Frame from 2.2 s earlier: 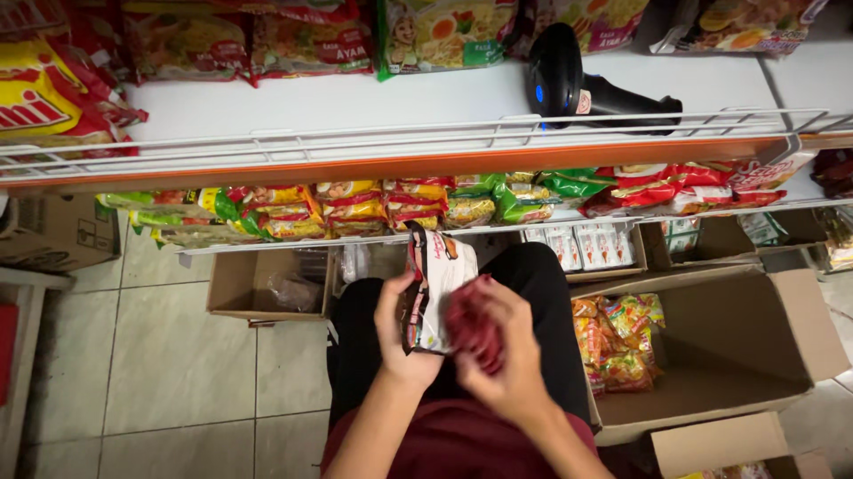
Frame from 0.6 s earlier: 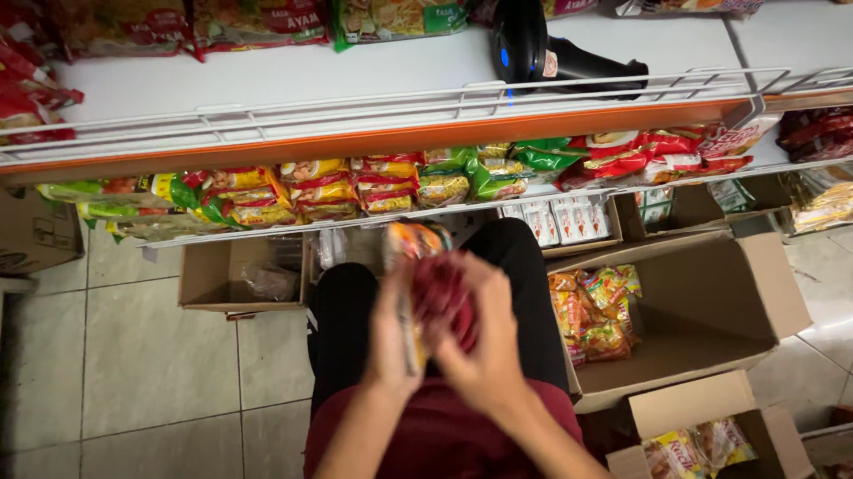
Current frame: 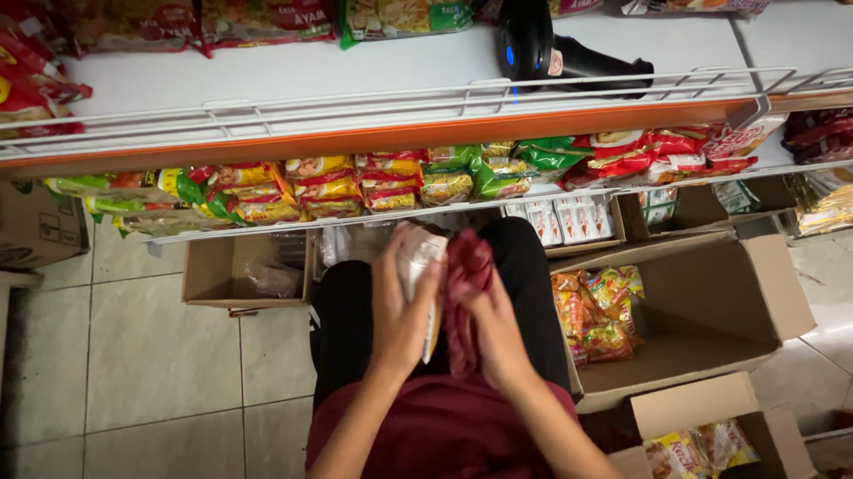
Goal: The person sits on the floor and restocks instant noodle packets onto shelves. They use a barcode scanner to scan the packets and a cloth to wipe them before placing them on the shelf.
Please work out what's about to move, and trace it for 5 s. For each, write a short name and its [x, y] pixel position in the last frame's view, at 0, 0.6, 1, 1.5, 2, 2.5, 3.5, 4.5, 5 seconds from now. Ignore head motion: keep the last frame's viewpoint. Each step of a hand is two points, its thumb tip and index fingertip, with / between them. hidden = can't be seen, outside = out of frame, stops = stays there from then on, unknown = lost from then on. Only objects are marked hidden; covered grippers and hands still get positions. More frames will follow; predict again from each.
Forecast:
white and black instant noodle packet: [422, 277] [448, 284] [398, 259] [349, 207] [371, 200] [357, 225] [515, 185] hidden hidden
red striped cloth: [465, 295] [492, 321] [492, 234] [340, 64] stops
black barcode scanner: [552, 53] [552, 53] [552, 53] [552, 53] [535, 34] [490, 225] [514, 288] hidden hidden
left hand: [436, 267]/[406, 229] [426, 281]/[417, 241] [385, 261]/[380, 234] [333, 219]/[314, 178] [357, 218]/[341, 174] [328, 242]/[336, 193] [490, 255]/[494, 146] unknown
right hand: [464, 289]/[464, 251] [483, 283]/[453, 275] [462, 232]/[473, 205] [451, 42]/outside [509, 60]/[543, 33] [517, 249]/[502, 202] [535, 207]/[485, 204] unknown

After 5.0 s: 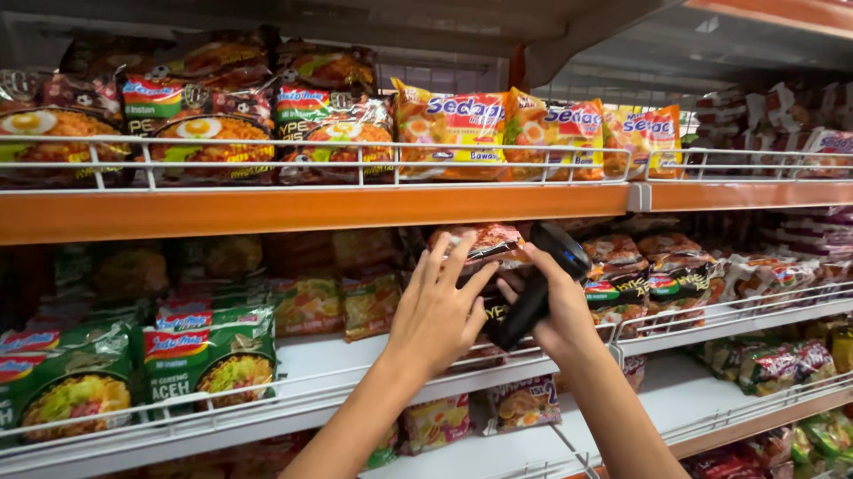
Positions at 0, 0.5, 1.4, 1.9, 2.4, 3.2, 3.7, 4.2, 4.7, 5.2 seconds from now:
white and black instant noodle packet: [482, 259] [469, 267] [466, 286] [466, 286] hidden hidden hidden hidden hidden hidden
black barcode scanner: [544, 277] [562, 310] [467, 447] [438, 471] [431, 459] hidden hidden hidden [493, 476] [493, 476]
left hand: [480, 301]/[491, 264] [465, 253]/[468, 234] [460, 383]/[468, 374] outside outside outside outside outside outside outside
right hand: [531, 250]/[525, 247] [526, 317]/[535, 310] outside/[464, 440] outside/[446, 468] outside/[441, 449] outside outside outside outside outside

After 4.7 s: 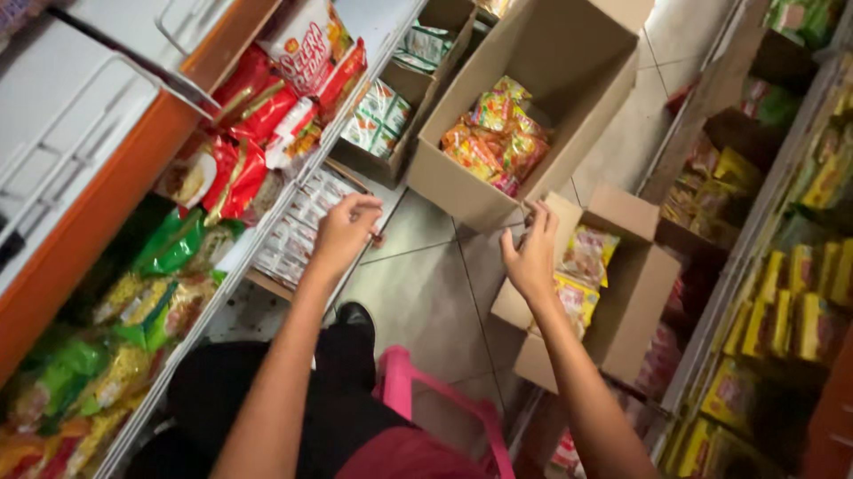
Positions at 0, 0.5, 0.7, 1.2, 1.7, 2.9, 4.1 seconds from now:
red striped cloth: outside outside outside outside outside outside [280, 363]
black barcode scanner: [8, 247] [8, 247] [8, 247] [8, 247] [8, 247] [40, 260] [388, 292]
small cardboard box of yellow sachets: [586, 290] [569, 282] [564, 277] [568, 269] [540, 300] stops
left hand: [375, 212]/[378, 205] [421, 232]/[428, 223] [424, 236]/[432, 228] [392, 225]/[400, 214] [322, 258]/[326, 243] [20, 340]/outside outside/[216, 401]
right hand: [511, 234]/[532, 207] [594, 334]/[611, 325] [586, 330]/[596, 327] [535, 318]/[557, 322] [465, 292]/[463, 291] [318, 418]/[315, 398] [374, 316]/[320, 293]

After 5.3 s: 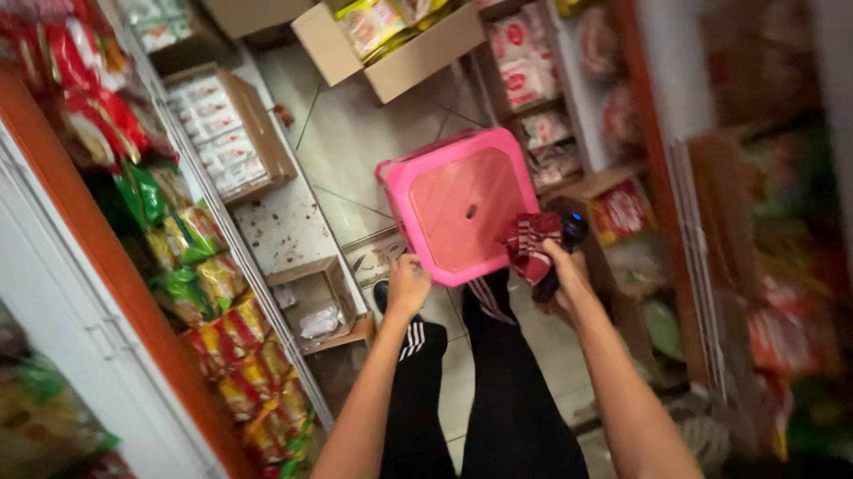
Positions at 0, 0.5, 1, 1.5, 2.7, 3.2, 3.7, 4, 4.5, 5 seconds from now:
red striped cloth: [533, 249] [506, 230] [413, 205] [533, 85] outside stops
black barcode scanner: [566, 233] [528, 216] [436, 188] [591, 85] outside [559, 100] outside [446, 12] [421, 12] [449, 28]
small cardboard box of yellow sachets: [393, 29] [393, 29] [393, 29] [393, 29] outside outside outside outside outside outside
pink plastic stool: [464, 206] [449, 216] [358, 180] [344, 174] stops
left hand: [428, 270]/[415, 258] [414, 239]/[389, 232] [349, 169]/[311, 139] [465, 38]/[463, 30] [430, 46]/[423, 29] [440, 45]/[441, 27] [411, 62]/[426, 42] [422, 70]/[424, 45] [414, 44]/[420, 12] [379, 56]/outside
right hand: [544, 244]/[540, 235] [514, 230]/[515, 221] [422, 201]/[425, 199] [560, 84]/[544, 84] outside [532, 89]/[534, 88] outside outside outside/[402, 3] [435, 19]/[435, 31]

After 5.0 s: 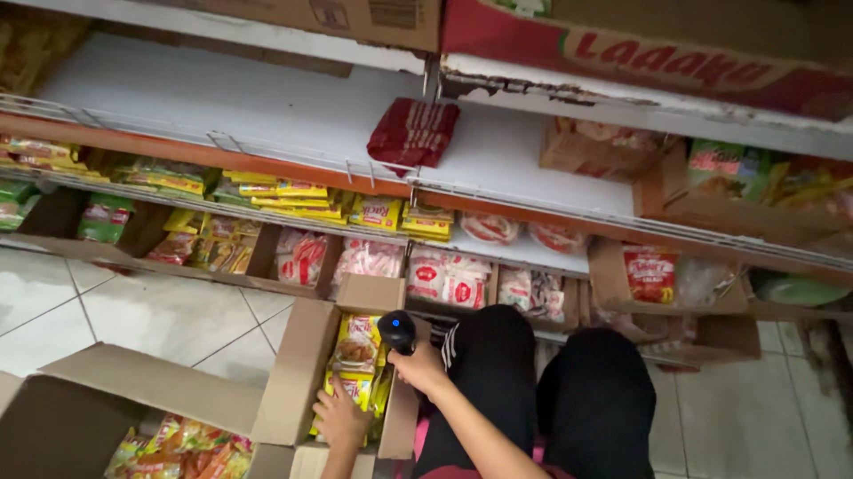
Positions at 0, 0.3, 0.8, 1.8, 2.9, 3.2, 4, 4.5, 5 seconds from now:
black barcode scanner: [397, 339] [393, 339] [416, 301] [425, 374] [412, 320] [432, 313] [419, 355] [412, 329] [412, 361]
strip of yellow Racik sachets: [353, 373] [357, 363] [367, 329] [362, 367] [350, 364] [362, 373] [360, 361] [338, 378] [327, 351]
left hand: [370, 414]/[332, 375] [359, 387]/[325, 356] [353, 297]/[335, 265] [375, 368]/[308, 306] [356, 388]/[352, 366] [357, 363]/[353, 345] [326, 354]/[331, 321] [345, 397]/[343, 374] [325, 400]/[315, 338]
right hand: [389, 352]/[395, 356] [380, 357]/[385, 367] [395, 296]/[392, 300] [389, 384]/[405, 369] [396, 343]/[376, 323] [419, 342]/[405, 294] [395, 389]/[373, 345] [395, 363]/[378, 327] [402, 400]/[380, 358]

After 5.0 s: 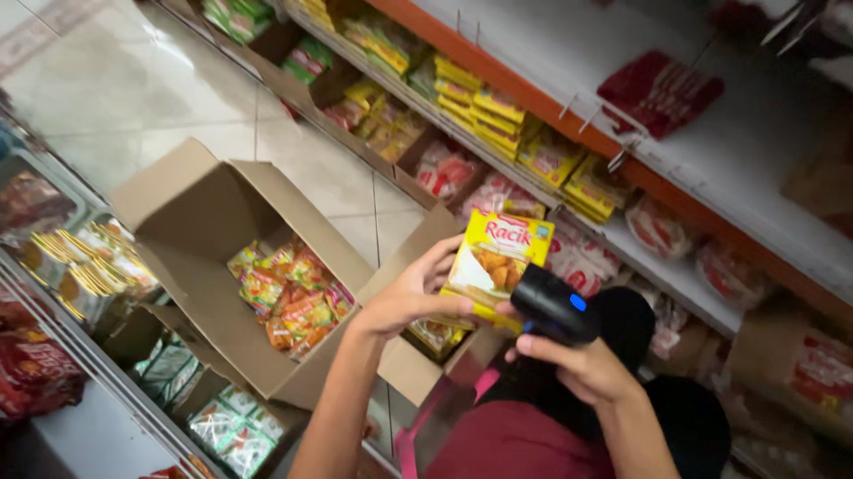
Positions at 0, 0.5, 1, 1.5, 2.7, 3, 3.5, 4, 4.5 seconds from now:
black barcode scanner: [550, 315] [571, 272] [545, 384] [563, 346] [574, 311] [607, 326] [656, 320] [604, 385] [605, 386]
strip of yellow Racik sachets: [497, 263] [479, 291] [467, 316] [491, 286] [493, 320] [522, 320] [532, 290] [536, 292] [550, 289]
left hand: [468, 305]/[473, 247] [456, 332]/[460, 315] [442, 333]/[454, 319] [467, 331]/[477, 278] [489, 315]/[492, 301] [480, 292]/[486, 293] [522, 294]/[522, 281] [531, 296]/[530, 280] [541, 298]/[542, 283]
right hand: [527, 344]/[517, 297] [547, 293]/[532, 261] [514, 413]/[499, 370] [520, 377]/[515, 336] [550, 346]/[535, 307] [579, 366]/[558, 325] [616, 344]/[612, 326] [577, 411]/[582, 411] [572, 406]/[575, 398]

